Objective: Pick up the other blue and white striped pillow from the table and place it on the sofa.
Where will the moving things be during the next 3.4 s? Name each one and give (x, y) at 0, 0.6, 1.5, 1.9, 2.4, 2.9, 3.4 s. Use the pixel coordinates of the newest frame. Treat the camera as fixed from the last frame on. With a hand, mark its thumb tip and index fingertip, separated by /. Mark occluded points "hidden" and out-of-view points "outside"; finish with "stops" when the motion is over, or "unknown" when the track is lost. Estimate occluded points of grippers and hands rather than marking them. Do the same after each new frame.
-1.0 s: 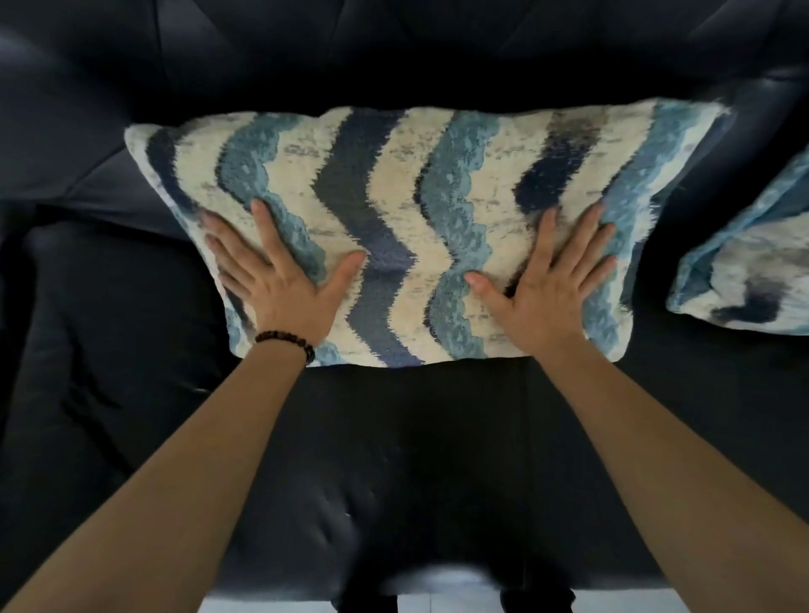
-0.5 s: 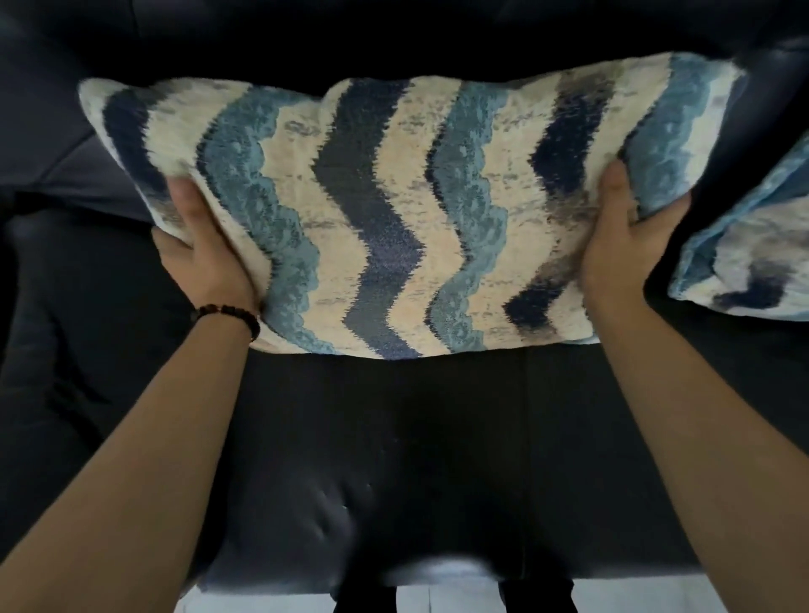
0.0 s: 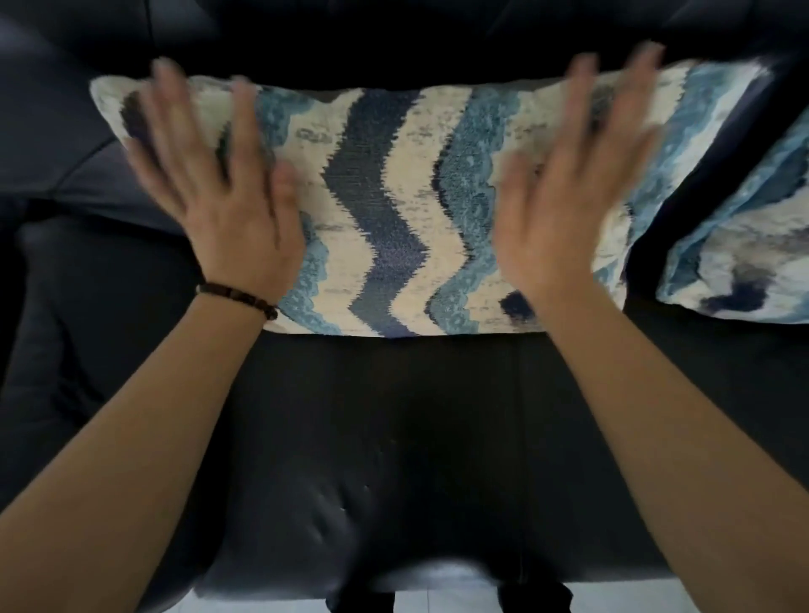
blue and white zigzag striped pillow: (423, 209) (423, 209) (418, 224) (415, 207) (368, 205) (386, 221) (428, 208)
left hand: (275, 153)/(227, 79) (314, 157)/(277, 89) (286, 277)/(250, 296) (294, 303)/(256, 288) (300, 317)/(248, 300) (288, 251)/(230, 221) (403, 194)/(375, 125)
right hand: (537, 131)/(594, 66) (542, 169)/(622, 78) (530, 278)/(595, 256) (318, 289)/(269, 267) (220, 220)/(168, 156) (370, 319)/(359, 259) (457, 214)/(509, 126)

